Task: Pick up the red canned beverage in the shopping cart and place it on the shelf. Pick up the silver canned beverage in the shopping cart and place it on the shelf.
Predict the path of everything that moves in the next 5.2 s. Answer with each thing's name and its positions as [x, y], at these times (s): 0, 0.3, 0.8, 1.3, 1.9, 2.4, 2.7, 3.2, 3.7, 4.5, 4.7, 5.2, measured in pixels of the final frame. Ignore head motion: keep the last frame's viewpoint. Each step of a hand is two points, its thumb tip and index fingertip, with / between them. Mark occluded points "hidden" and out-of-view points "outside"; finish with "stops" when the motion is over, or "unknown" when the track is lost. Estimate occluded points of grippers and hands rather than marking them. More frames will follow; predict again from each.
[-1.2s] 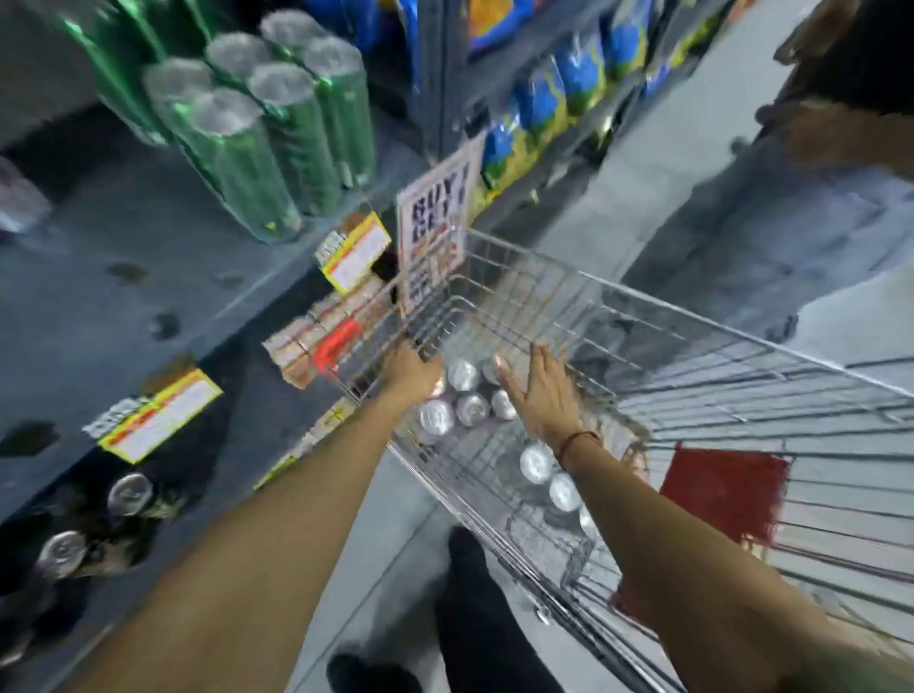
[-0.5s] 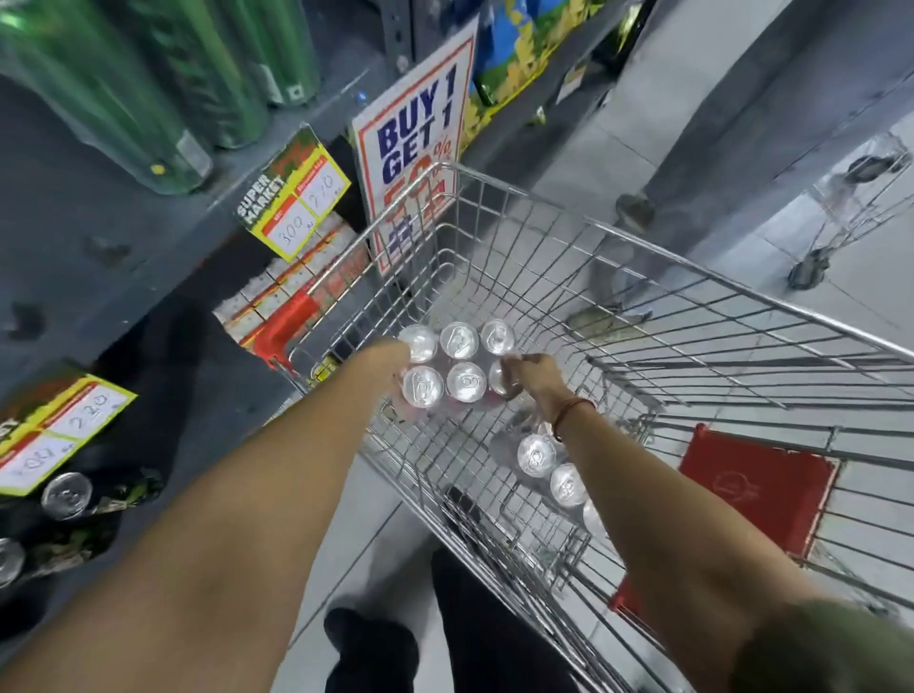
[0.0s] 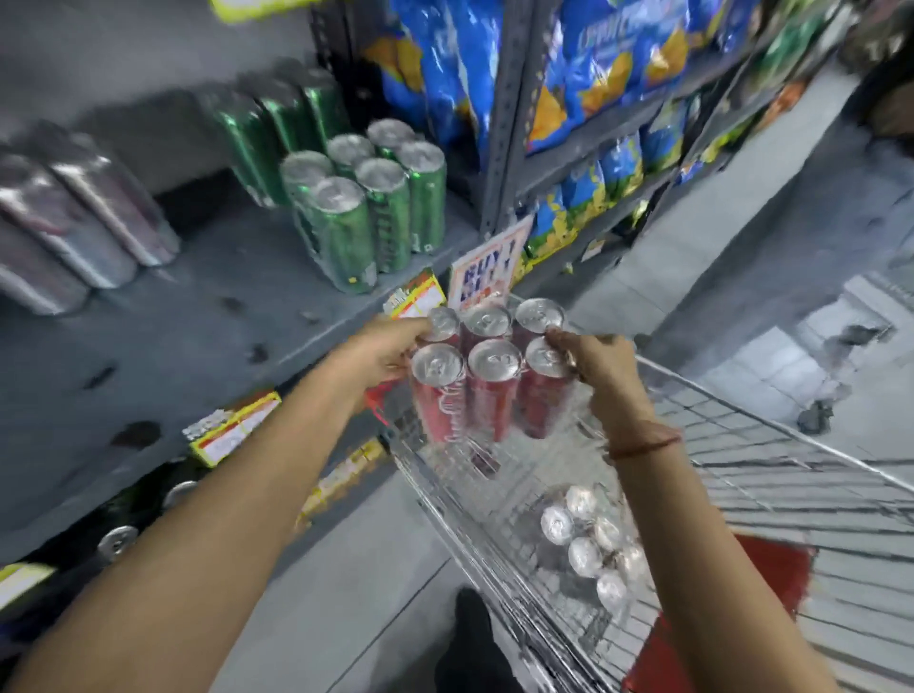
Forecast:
red Coca-Cola can six-pack: [490, 372] [319, 333] outside outside outside stops
silver Diet Coke can six-pack: [591, 546] [591, 546] [591, 546] [591, 546] [591, 546] [601, 534] [599, 537] [599, 492] [451, 351] [98, 316] [91, 314] [124, 315]
left hand: [437, 328]/[428, 336] [249, 267]/[227, 282] outside outside [279, 440]/[281, 413] [567, 509]/[557, 491] [566, 517]/[550, 504] [565, 467]/[549, 470] [400, 294]/[364, 333] [4, 299]/outside outside/[11, 349] [157, 418]/[90, 386]
right hand: [546, 331]/[554, 340] [388, 253]/[417, 264] outside outside [338, 387]/[348, 386] [615, 566]/[619, 583] [607, 558]/[615, 575] [642, 500]/[642, 522] [507, 300]/[542, 319] [165, 233]/[180, 237] [156, 231]/[177, 237] [216, 364]/[229, 304]

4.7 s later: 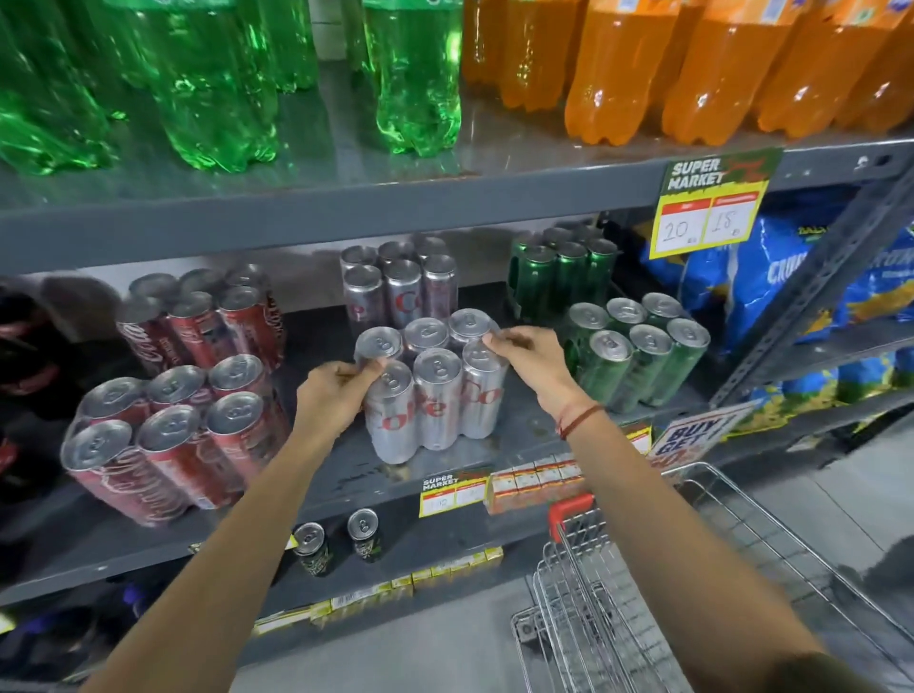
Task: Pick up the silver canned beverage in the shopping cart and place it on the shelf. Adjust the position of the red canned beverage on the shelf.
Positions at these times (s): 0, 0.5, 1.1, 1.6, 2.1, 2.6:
red Coca-Cola can six-pack: [174, 437] [174, 437] [174, 437] [174, 437] [189, 443] [184, 456]
left hand: [383, 355]/[373, 386] [416, 465]/[380, 420] [414, 471]/[381, 433] [327, 489]/[298, 455] [180, 526]/[147, 486] [165, 535]/[139, 500]
right hand: [483, 338]/[489, 343] [464, 438]/[486, 394] [470, 456]/[488, 415] [450, 479]/[470, 461] [254, 502]/[284, 436] [247, 514]/[285, 450]

